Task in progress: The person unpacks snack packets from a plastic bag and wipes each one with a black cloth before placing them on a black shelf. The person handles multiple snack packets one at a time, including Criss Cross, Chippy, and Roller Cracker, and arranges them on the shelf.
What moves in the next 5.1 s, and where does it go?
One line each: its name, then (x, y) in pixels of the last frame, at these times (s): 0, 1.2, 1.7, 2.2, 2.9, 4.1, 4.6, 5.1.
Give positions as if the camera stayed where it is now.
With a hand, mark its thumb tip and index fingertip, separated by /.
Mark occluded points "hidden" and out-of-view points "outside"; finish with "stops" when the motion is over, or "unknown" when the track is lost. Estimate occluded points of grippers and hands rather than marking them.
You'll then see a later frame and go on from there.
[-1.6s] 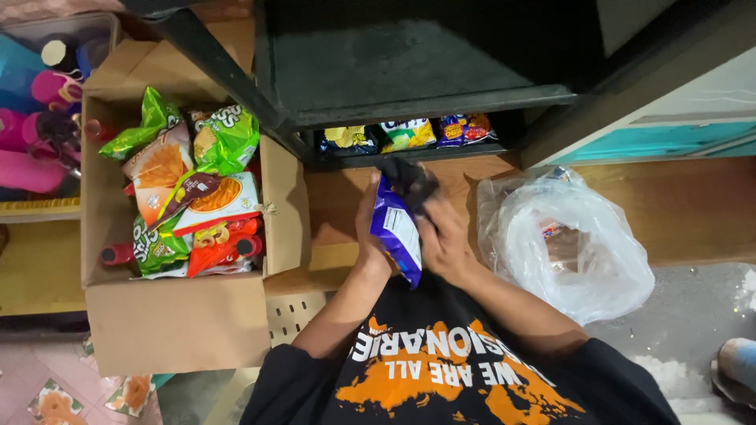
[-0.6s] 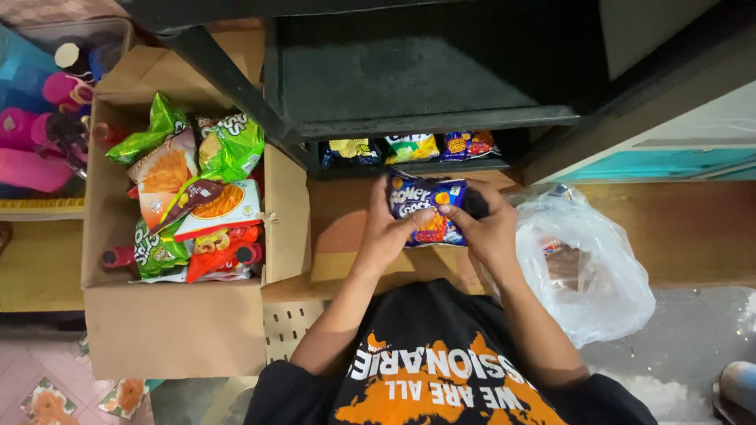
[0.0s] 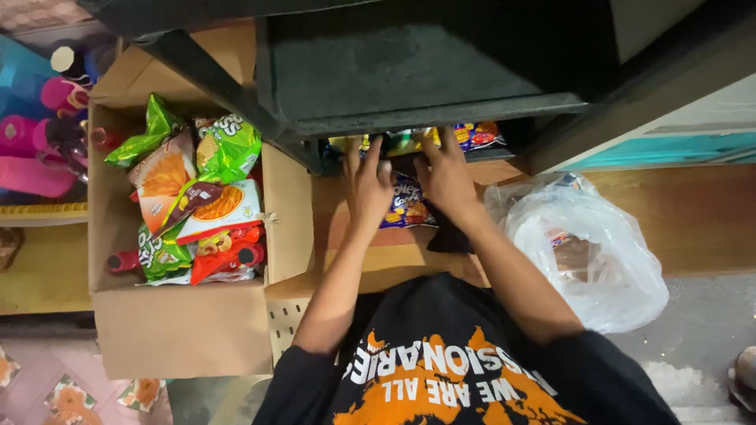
blue Roller Coaster snack packet: (408, 203) (408, 203) (420, 204) (418, 225) (414, 179) hidden hidden (503, 133)
black cloth: (448, 236) (448, 236) (450, 216) (433, 187) (472, 174) (486, 207) (486, 207) (506, 241)
blue Roller Coaster snack packet: (476, 136) (444, 141) (460, 136) stops
left hand: (388, 166)/(381, 140) (419, 162)/(422, 143) (424, 216)/(395, 180) (421, 207)/(415, 195) (401, 184)/(380, 164) (479, 124)/(476, 106) (465, 127)/(456, 129) (442, 145)/(445, 125)
right hand: (417, 161)/(418, 138) (444, 153)/(458, 128) (459, 230)/(468, 203) (438, 216)/(448, 204) (451, 223)/(434, 202) (491, 171)/(501, 124) (474, 152)/(479, 144) (471, 169)/(475, 128)

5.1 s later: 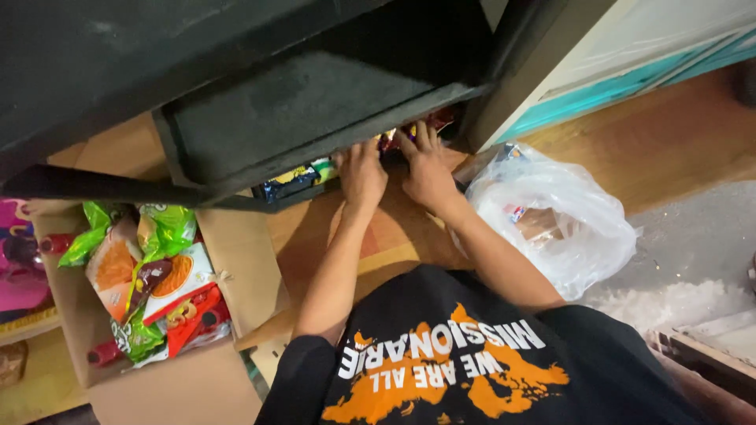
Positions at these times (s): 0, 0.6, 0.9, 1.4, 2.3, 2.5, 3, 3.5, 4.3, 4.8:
blue Roller Coaster snack packet: hidden hidden hidden (522, 214) (498, 210) (481, 229) (420, 246) (477, 232) (532, 208) (526, 200)
black cloth: (467, 228) (504, 260) (498, 258) (508, 259) (503, 261) (488, 278) (494, 247) (514, 239) (548, 219) (562, 186)
white plastic bag: (548, 220) (552, 212) (545, 207) (548, 201) (557, 186) (542, 196) (504, 208) (529, 194) (565, 175) (578, 158)
left hand: (377, 154)/(373, 134) (479, 212)/(498, 210) (503, 228)/(512, 200) (502, 223)/(509, 189) (462, 183)/(472, 167) (460, 218)/(436, 177) (426, 242)/(399, 201) (488, 216)/(481, 186) (540, 167)/(520, 146) (536, 166)/(520, 140)
right hand: (408, 171)/(399, 131) (507, 216)/(512, 218) (522, 214)/(532, 215) (512, 201)/(512, 216) (509, 231)/(511, 228) (486, 258)/(489, 255) (482, 195)/(508, 155) (506, 176)/(518, 146) (525, 170)/(519, 147) (585, 186)/(574, 152)

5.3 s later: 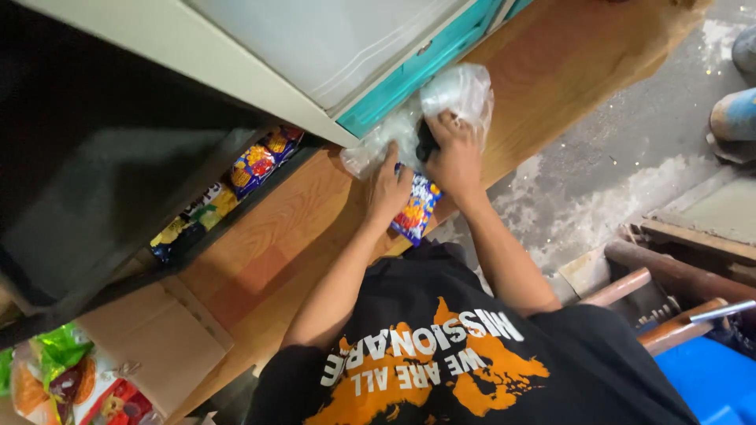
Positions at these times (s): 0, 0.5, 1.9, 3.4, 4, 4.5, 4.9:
blue Roller Coaster snack packet: (282, 139) (282, 139) (282, 139) (276, 139) (270, 142) (240, 164) (240, 164)
blue Roller Coaster snack packet: (416, 205) (374, 242) (189, 312) (189, 312) (189, 312) (194, 314) (228, 290)
black cloth: (426, 142) (425, 187) (216, 256) (280, 198) (278, 204) (242, 258) (272, 243)
white plastic bag: (431, 118) (433, 147) stops
dark snack packet with yellow chips picture: (172, 237) (172, 237) (142, 258) (119, 275) stops
green and yellow Chippy packet: (210, 205) (210, 205) (180, 223) (166, 234) (143, 253) stops
blue Roller Coaster snack packet: (252, 168) (252, 168) (252, 168) (252, 168) (233, 178) (191, 210) (191, 210)
left hand: (406, 170)/(396, 144) (364, 218)/(353, 201) (176, 249)/(157, 237) (227, 218)/(200, 193) (246, 201)/(235, 186) (220, 277)/(197, 261) (246, 289)/(219, 281)
right hand: (437, 155)/(424, 119) (457, 181)/(442, 157) (192, 237)/(176, 223) (249, 162)/(269, 153) (265, 171)/(260, 150) (236, 240)/(236, 224) (267, 247)/(276, 230)

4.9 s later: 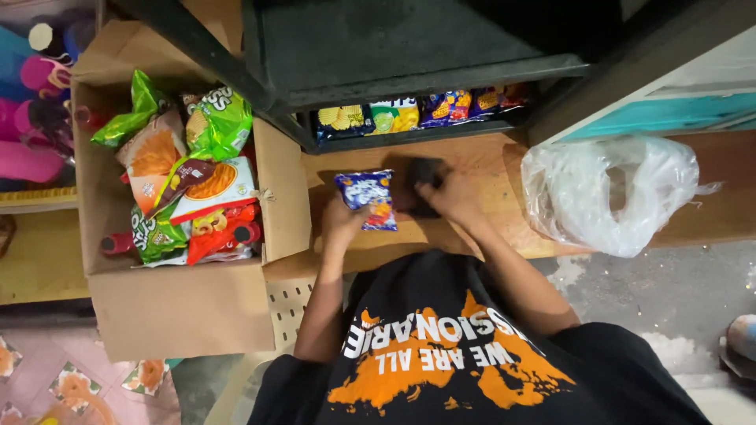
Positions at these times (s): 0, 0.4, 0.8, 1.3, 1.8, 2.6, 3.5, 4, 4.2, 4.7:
blue Roller Coaster snack packet: (367, 198) (399, 179) (389, 182) (392, 169) (403, 179) (384, 174) (372, 143) (368, 148) (382, 152) (374, 159)
black cloth: (422, 185) (406, 153) (410, 136) (429, 153) (458, 170) (436, 185) (396, 176) (444, 127) (444, 145) (409, 155)
left hand: (375, 209)/(351, 188) (407, 201)/(394, 169) (404, 204)/(389, 170) (401, 184)/(381, 155) (417, 185)/(410, 169) (393, 184)/(381, 164) (352, 161)/(357, 153) (349, 154)/(348, 140) (358, 157)/(356, 139) (412, 179)/(388, 136)
right hand: (420, 185)/(430, 177) (410, 200)/(390, 175) (405, 195)/(390, 167) (415, 178)/(431, 134) (443, 165)/(455, 140) (416, 193)/(433, 136) (412, 235)/(392, 219) (441, 178)/(425, 173) (462, 163)/(460, 129) (398, 239)/(395, 195)

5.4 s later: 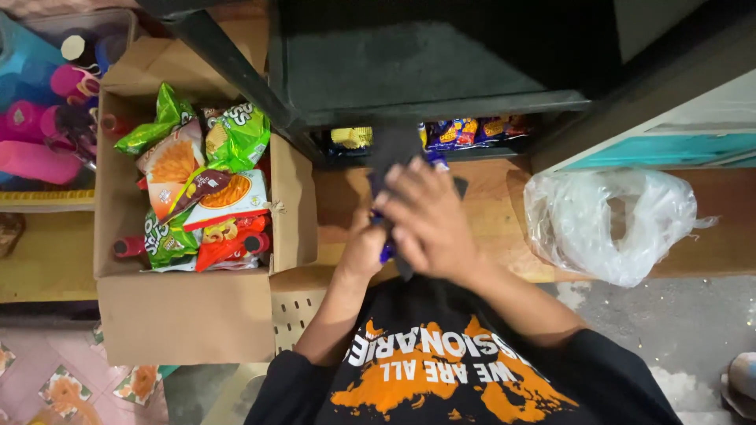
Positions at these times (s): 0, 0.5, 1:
blue Roller Coaster snack packet: (392, 213) (402, 220) (416, 206)
black cloth: (396, 153) (407, 171) (451, 131)
left hand: (389, 208)/(394, 190) (412, 224)/(418, 192) (427, 230)/(413, 175)
right hand: (399, 233)/(378, 202) (426, 208)/(408, 183) (452, 211)/(455, 162)

